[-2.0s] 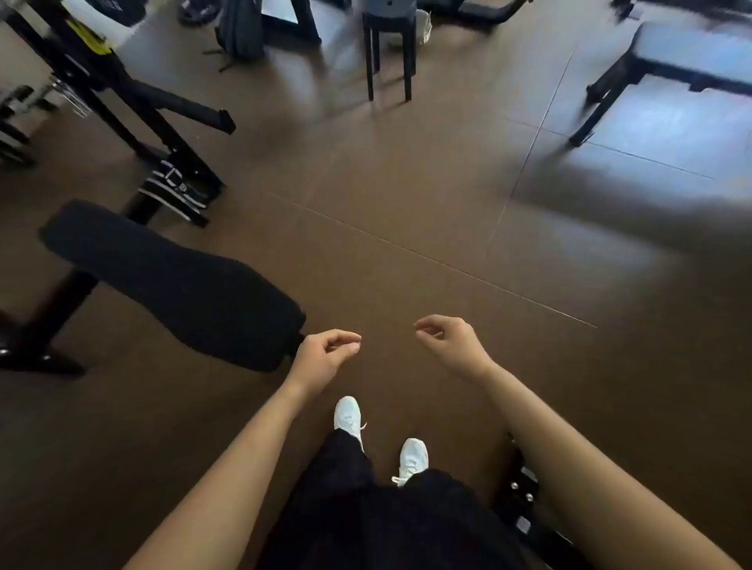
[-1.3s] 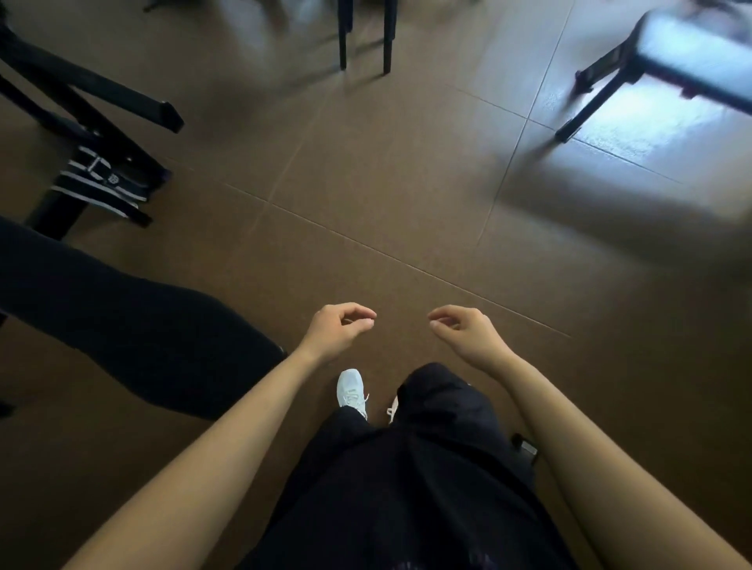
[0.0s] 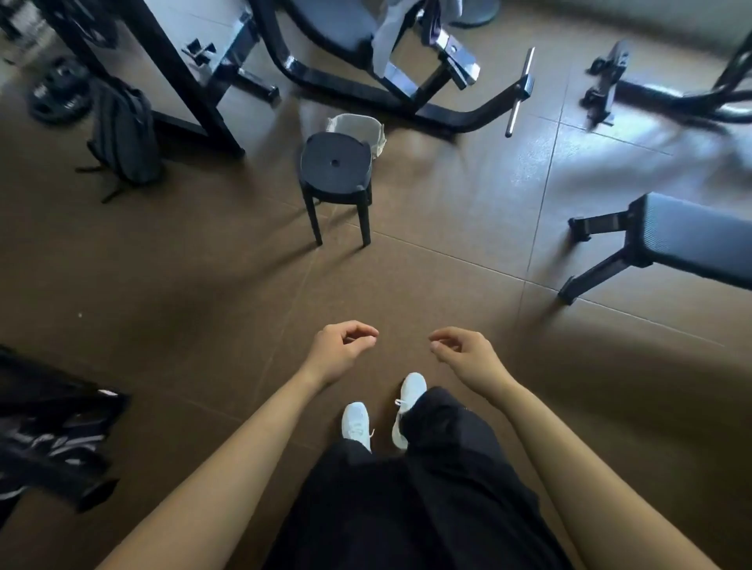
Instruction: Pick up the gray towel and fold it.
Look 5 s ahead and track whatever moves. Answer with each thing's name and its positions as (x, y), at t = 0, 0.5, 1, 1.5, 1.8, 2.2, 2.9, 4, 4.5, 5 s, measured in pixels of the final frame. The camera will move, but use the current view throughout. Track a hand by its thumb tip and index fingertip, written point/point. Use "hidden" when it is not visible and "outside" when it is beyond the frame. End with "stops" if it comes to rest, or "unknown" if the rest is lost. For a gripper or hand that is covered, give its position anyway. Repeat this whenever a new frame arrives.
gray towel: (399, 14) (399, 14) (399, 14) (399, 14) (399, 14) (419, 14) (422, 19) outside (338, 36) (339, 101)
left hand: (373, 341)/(377, 338) (428, 168)/(431, 172) (428, 65)/(433, 66) outside outside outside outside outside outside (307, 53)/(304, 57)
right hand: (435, 346)/(429, 344) (485, 182)/(479, 186) (486, 68)/(481, 73) outside outside outside outside outside outside (350, 65)/(355, 64)

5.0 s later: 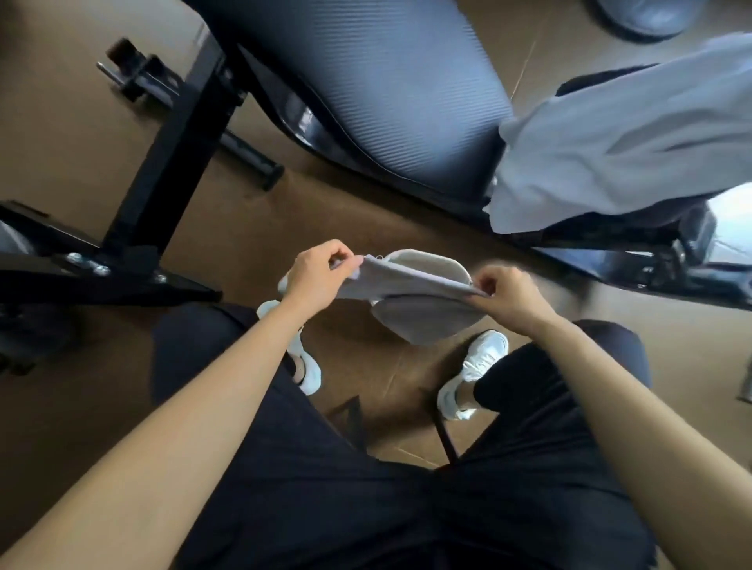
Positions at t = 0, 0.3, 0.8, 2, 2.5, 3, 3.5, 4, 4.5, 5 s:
gray towel: (411, 294) (415, 315) (425, 352) (437, 330) (425, 318) (431, 338) (426, 349) (421, 330) (398, 317) (407, 315)
left hand: (359, 258)/(352, 267) (357, 260)/(348, 272) (364, 294)/(362, 306) (383, 326)/(381, 329) (402, 301)/(412, 296) (415, 323)/(419, 315) (425, 327)/(440, 320) (404, 312)/(408, 307) (330, 284)/(336, 286) (328, 280)/(336, 281)
right hand: (465, 300)/(479, 299) (494, 357)/(506, 358) (511, 362)/(523, 364) (505, 316)/(506, 318) (479, 333)/(465, 313) (445, 332)/(445, 329) (442, 321)/(444, 323) (442, 336)/(446, 335) (485, 329)/(484, 314) (506, 309)/(499, 309)

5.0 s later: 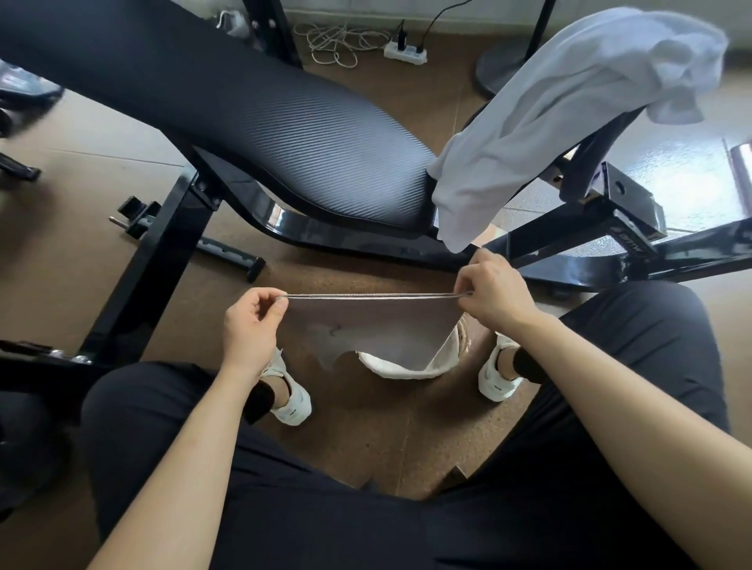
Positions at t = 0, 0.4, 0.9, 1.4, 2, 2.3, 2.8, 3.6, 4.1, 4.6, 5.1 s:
gray towel: (374, 329) (381, 313) (393, 326) (383, 333) (373, 332) (366, 337) (357, 340) (399, 335) (361, 337) (334, 323) (373, 327)
left hand: (281, 300)/(286, 295) (291, 301)/(294, 298) (315, 306)/(318, 306) (375, 319)/(377, 312) (366, 314)/(362, 308) (347, 322)/(351, 314) (326, 317)/(330, 309) (386, 312)/(387, 303) (322, 294)/(325, 285) (245, 285)/(255, 292) (316, 307)/(315, 311)
right hand: (464, 295)/(457, 295) (471, 287)/(466, 284) (447, 278)/(448, 285) (390, 315)/(386, 310) (392, 324)/(373, 309) (396, 319)/(400, 284) (396, 328)/(394, 321) (396, 304)/(396, 298) (402, 359)/(401, 350) (426, 331)/(425, 329) (425, 301)/(422, 300)

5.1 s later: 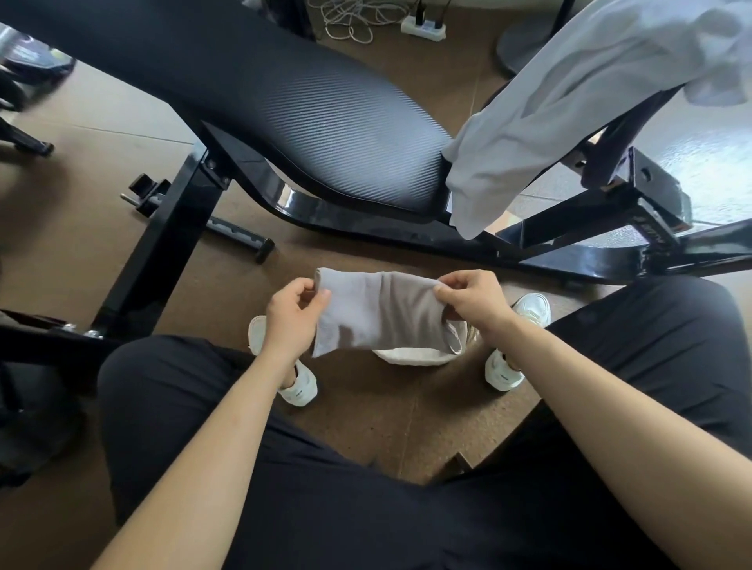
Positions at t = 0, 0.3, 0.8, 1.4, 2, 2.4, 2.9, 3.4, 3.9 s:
gray towel: (382, 311) (392, 321) (384, 314) (377, 301) (358, 295) (374, 300) (372, 292) (369, 287) (381, 294)
left hand: (324, 289)/(324, 293) (369, 308)/(367, 304) (400, 320)/(378, 300) (342, 274)/(347, 268) (309, 279)/(312, 283) (355, 299)/(322, 260) (347, 298)/(342, 261) (345, 293)/(348, 256) (378, 327)/(366, 272)
right hand: (436, 287)/(433, 286) (415, 304)/(405, 294) (403, 311)/(388, 292) (391, 319)/(402, 281) (402, 311)/(397, 284) (412, 293)/(418, 279) (416, 295)/(425, 304) (401, 309)/(391, 278) (400, 320)/(395, 265)

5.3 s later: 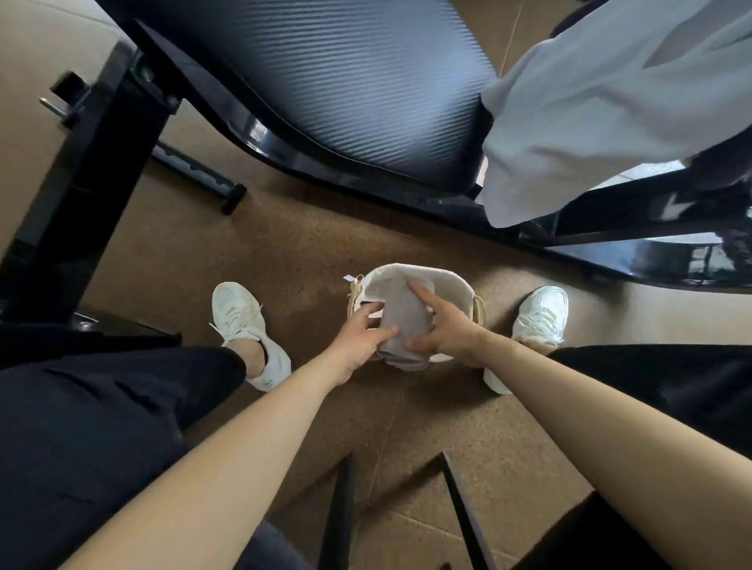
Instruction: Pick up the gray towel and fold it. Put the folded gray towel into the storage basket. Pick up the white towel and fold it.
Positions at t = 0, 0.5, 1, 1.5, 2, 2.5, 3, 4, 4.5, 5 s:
gray towel: (405, 320) (386, 307) (376, 312) (377, 313) (386, 315) stops
white towel: (617, 112) (617, 112) (617, 112) (617, 112) (617, 112) (617, 112) outside (702, 60) (696, 79) (629, 109)
left hand: (397, 328)/(391, 307) (357, 293)/(357, 288) (354, 298)/(354, 289) (350, 298)/(354, 289) (353, 299)/(356, 292) (418, 251)/(428, 245) (734, 126)/(700, 57) (690, 132)/(679, 90) outside (647, 14)/(594, 104)
right hand: (406, 348)/(411, 278) (390, 323)/(391, 272) (379, 329)/(379, 283) (378, 335)/(370, 294) (392, 313)/(389, 288) (546, 218)/(552, 217) outside outside outside outside

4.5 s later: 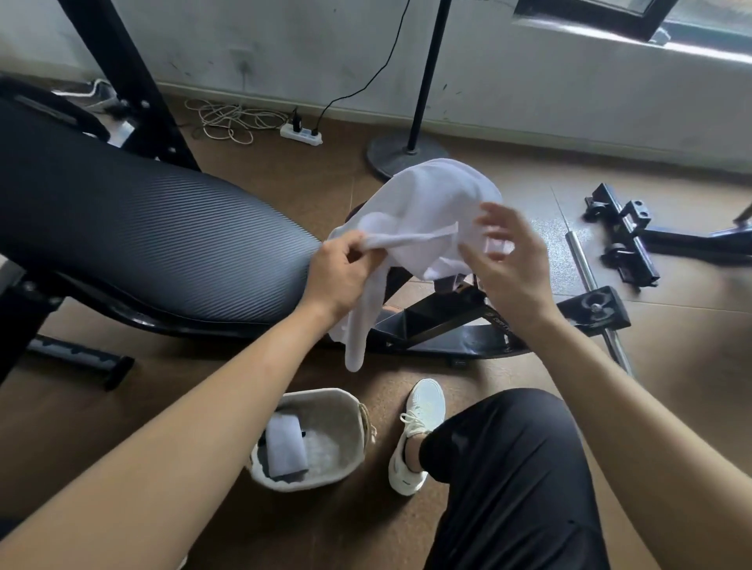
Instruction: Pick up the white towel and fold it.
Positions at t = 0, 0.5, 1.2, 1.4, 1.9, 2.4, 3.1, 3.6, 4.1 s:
white towel: (399, 247) (370, 266) (286, 402) (280, 402) (278, 473) (292, 441) (294, 417) (278, 496) (302, 445)
left hand: (385, 245)/(385, 256) (306, 250)/(307, 283) (323, 305)/(296, 330) (317, 350)/(300, 372) (222, 492)/(230, 487) (185, 487)/(193, 489) (185, 453)/(202, 453) (233, 480)/(243, 475) (211, 480)/(223, 460)
right hand: (465, 242)/(479, 209) (446, 244)/(459, 192) (398, 274)/(419, 224) (308, 378)/(305, 343) (298, 455)/(299, 449) (326, 377)/(327, 395) (351, 366)/(345, 365) (241, 486)/(250, 476) (309, 413)/(314, 414)

